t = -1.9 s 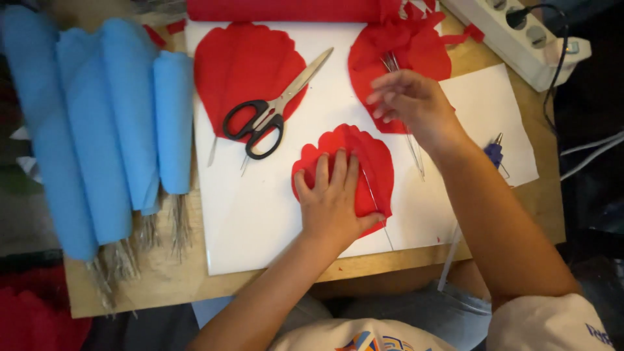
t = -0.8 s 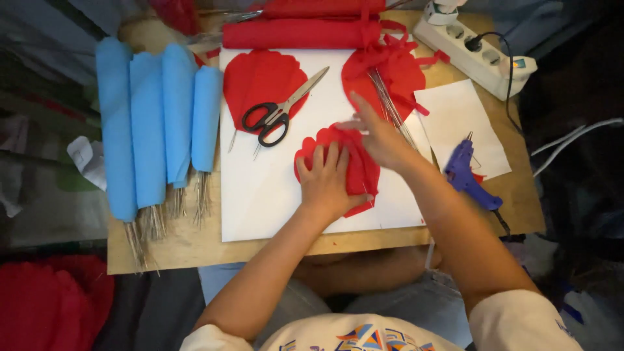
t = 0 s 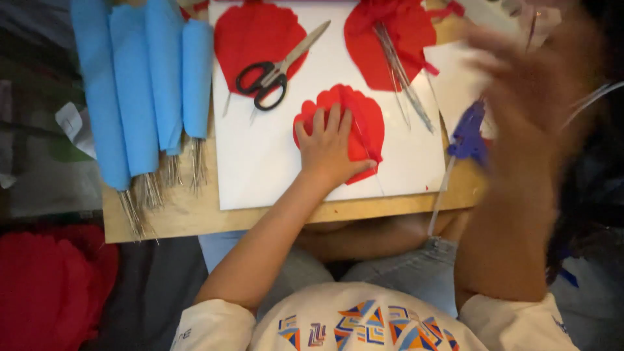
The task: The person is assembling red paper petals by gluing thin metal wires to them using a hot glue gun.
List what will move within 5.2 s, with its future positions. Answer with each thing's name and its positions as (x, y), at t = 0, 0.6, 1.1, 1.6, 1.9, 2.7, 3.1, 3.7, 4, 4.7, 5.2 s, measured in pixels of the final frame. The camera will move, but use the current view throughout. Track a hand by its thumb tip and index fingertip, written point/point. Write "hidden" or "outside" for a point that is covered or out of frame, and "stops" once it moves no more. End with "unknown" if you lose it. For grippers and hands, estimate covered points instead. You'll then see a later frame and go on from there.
narrow red paper strip: (358, 130) (358, 130) (358, 130) (358, 130) (362, 131) (342, 51) (342, 51) (335, 53) (335, 48) (341, 50) (341, 50)
right hand: (422, 98)/(431, 44) (388, 156)/(395, 155) (450, 151)/(461, 190) (406, 156)/(397, 147) (388, 156)/(384, 154) (384, 60)/(374, 51) (363, 84)/(351, 83) (349, 85)/(345, 74) (344, 61)/(343, 64) (394, 188)/(390, 174) (380, 197)/(386, 162)

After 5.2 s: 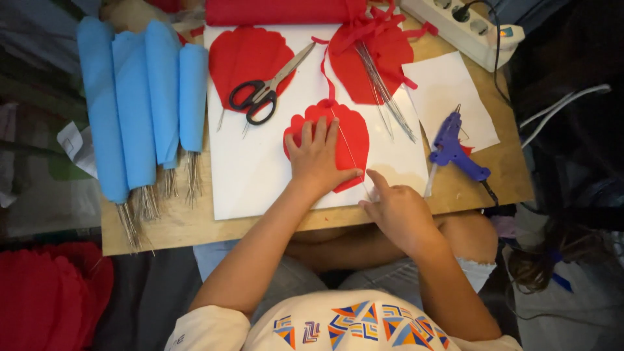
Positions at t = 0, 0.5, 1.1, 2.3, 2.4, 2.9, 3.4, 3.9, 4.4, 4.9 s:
blue hot glue gun: (451, 148) (451, 148) (451, 148) (451, 148) (451, 148) (450, 145) (499, 129) (462, 101) (458, 105) (455, 109)
right hand: (366, 205)/(370, 172) (352, 215)/(371, 159) (360, 251)/(368, 202) (475, 184)/(476, 155) (491, 176)/(493, 148) (458, 170)/(474, 132) (488, 141)/(503, 133) (455, 119)/(458, 108) (546, 135)/(551, 137) (446, 118)/(466, 114)

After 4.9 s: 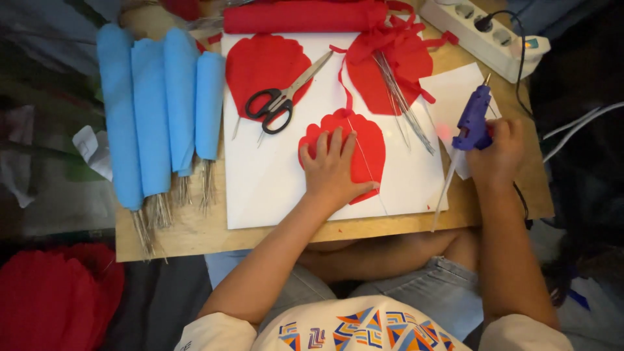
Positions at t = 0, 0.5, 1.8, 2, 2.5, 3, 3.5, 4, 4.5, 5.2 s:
blue hot glue gun: (475, 123) (485, 129) (425, 133) (417, 142) (487, 122) (609, 114) (410, 125) (393, 129) (387, 130) (385, 130)
right hand: (465, 131)/(486, 128) (478, 136)/(492, 135) (410, 158)/(412, 145) (408, 164)/(413, 145) (482, 137)/(498, 120) (574, 157)/(580, 142) (399, 138)/(397, 138) (385, 148)/(384, 150) (379, 151)/(381, 146) (378, 151)/(382, 146)

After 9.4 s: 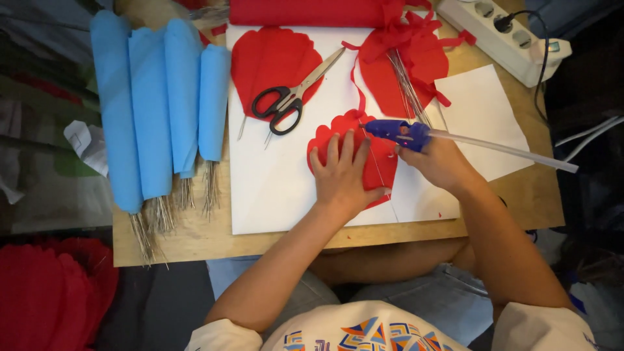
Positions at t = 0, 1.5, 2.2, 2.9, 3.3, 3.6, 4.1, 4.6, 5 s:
blue hot glue gun: (402, 135) (492, 130) (488, 142) stops
narrow red paper strip: (352, 77) (352, 77) (353, 79) (364, 120) (374, 149) (373, 150) (371, 147) stops
right hand: (399, 152)/(408, 152) (494, 155)/(509, 131) (360, 111)/(364, 105) (371, 141)/(373, 132) (379, 143)/(373, 140) (380, 143)/(374, 142) (393, 141)/(375, 130) (389, 147)/(375, 137) (380, 129)/(366, 119)

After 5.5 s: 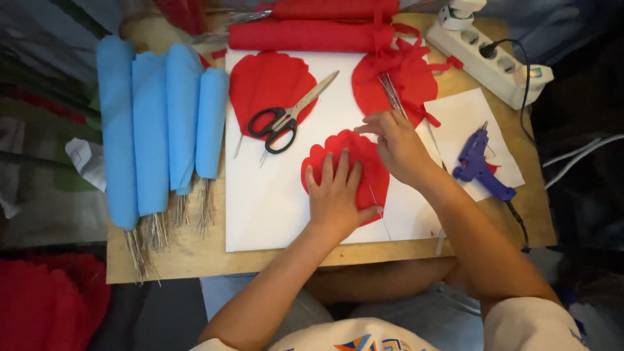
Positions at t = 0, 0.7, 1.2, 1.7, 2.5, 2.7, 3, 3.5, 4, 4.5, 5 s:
left hand: (377, 209)/(358, 163) (378, 207)/(358, 163) (379, 208)/(357, 165) (377, 210)/(358, 165) (376, 211)/(359, 165) (376, 210)/(358, 165) (378, 211)/(358, 164) (378, 211)/(358, 163) (376, 214)/(359, 167) (377, 213)/(358, 168) (376, 223)/(357, 181)
right hand: (381, 141)/(367, 131) (362, 134)/(362, 126) (357, 139)/(358, 132) (357, 135)/(355, 133) (354, 143)/(355, 134) (358, 133)/(359, 128) (360, 121)/(360, 125) (360, 160)/(352, 149) (370, 152)/(353, 143) (386, 136)/(368, 112) (449, 196)/(451, 226)

